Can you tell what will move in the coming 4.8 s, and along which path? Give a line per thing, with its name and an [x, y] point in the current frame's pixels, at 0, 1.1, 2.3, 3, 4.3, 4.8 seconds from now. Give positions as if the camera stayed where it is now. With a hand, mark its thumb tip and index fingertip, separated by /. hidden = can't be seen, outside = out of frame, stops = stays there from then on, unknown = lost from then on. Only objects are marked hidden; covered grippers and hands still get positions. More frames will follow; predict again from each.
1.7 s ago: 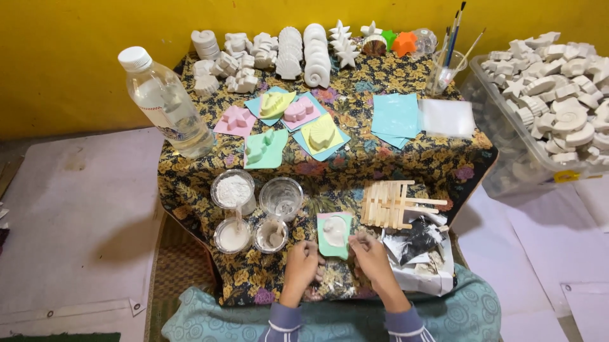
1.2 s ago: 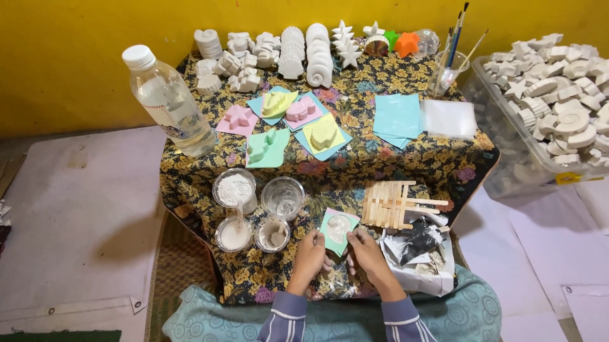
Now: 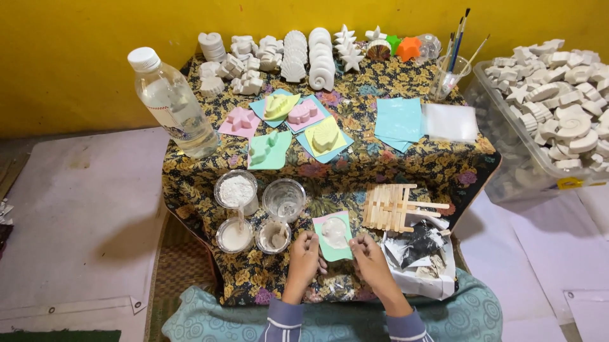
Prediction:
green and pink mold filled with white plaster: [334, 236] [343, 230] [338, 221] stops
wooden popsicle-stick hand fan: [393, 207] [393, 207] [404, 203] [405, 216] [428, 242] [415, 238]
left hand: [317, 236]/[322, 241] [326, 230]/[339, 221] [326, 224]/[335, 214] [327, 227]/[337, 215] [326, 222]/[344, 211] [326, 223]/[343, 214]
right hand: [350, 239]/[355, 251] [449, 234]/[479, 227] [428, 203]/[421, 198] [431, 213]/[422, 208] [468, 217]/[454, 221] [453, 212]/[440, 213]

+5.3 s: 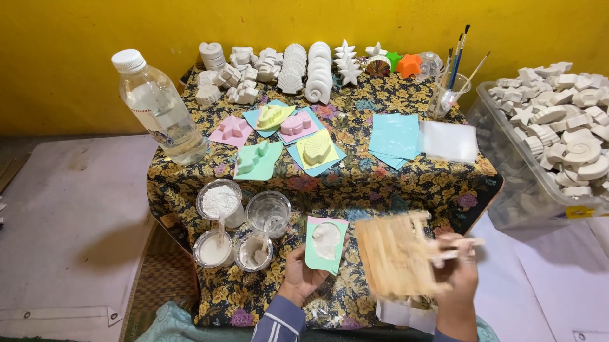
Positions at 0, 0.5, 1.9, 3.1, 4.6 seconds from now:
wooden popsicle-stick hand fan: [402, 255] [397, 244] [391, 242] [407, 255] [416, 271]
right hand: [465, 241]/[445, 243] [456, 234]/[441, 234] [441, 231]/[426, 233] [455, 234]/[441, 235] [454, 234]/[438, 237]

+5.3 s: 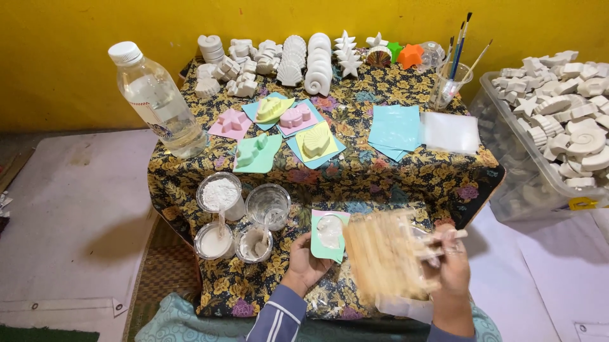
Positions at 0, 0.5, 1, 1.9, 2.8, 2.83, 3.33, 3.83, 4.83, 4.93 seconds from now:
wooden popsicle-stick hand fan: [390, 255] [388, 237] [396, 231] [433, 272] [387, 239] [384, 232] [394, 261] [456, 279] [393, 228] [400, 264]
right hand: [449, 232]/[435, 241] [446, 230]/[433, 235] [438, 229]/[424, 232] [455, 232]/[443, 217] [447, 230]/[432, 233] [447, 230]/[432, 233] [437, 231]/[426, 236] [451, 227]/[431, 222] [445, 230]/[430, 235] [453, 231]/[441, 232]

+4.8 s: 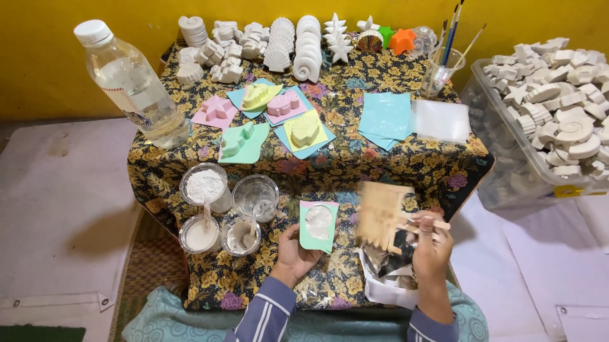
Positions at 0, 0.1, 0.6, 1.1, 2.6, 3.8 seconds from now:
wooden popsicle-stick hand fan: [384, 218] [391, 253] [385, 221] [369, 229] [378, 231] [391, 255]

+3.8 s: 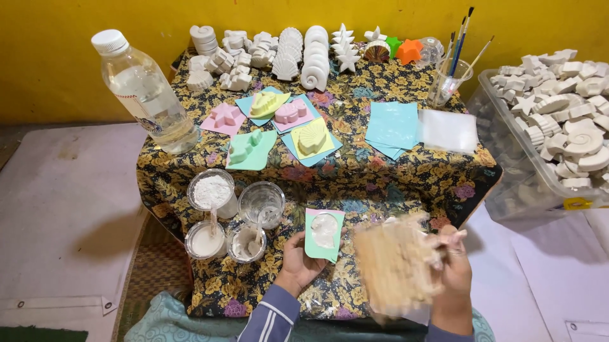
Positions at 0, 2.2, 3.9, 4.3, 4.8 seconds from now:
wooden popsicle-stick hand fan: [398, 263] [387, 232] [414, 288] [373, 237] [387, 253]
right hand: [450, 230]/[439, 238] [433, 231]/[418, 235] [454, 240]/[444, 252] [434, 239]/[419, 245] [444, 232]/[430, 240]

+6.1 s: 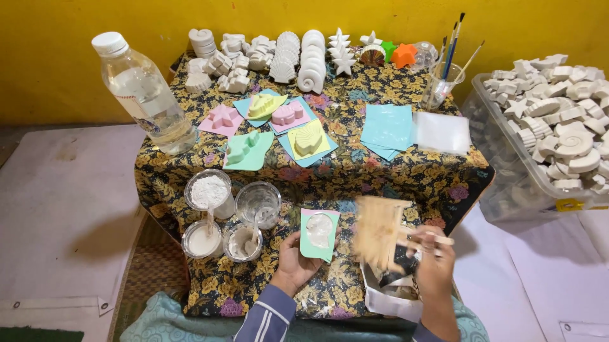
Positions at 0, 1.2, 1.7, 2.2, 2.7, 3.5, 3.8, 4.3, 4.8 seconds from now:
wooden popsicle-stick hand fan: [383, 233] [386, 244] [385, 233] [381, 254] [434, 286] [374, 246] [394, 285] [386, 232] [370, 247]
right hand: [431, 234]/[417, 237] [454, 239]/[436, 239] [438, 235]/[423, 240] [439, 237]/[421, 242] [446, 237]/[434, 234] [431, 236]/[419, 243] [443, 240]/[430, 249] [427, 236]/[415, 242] [435, 231]/[415, 236]

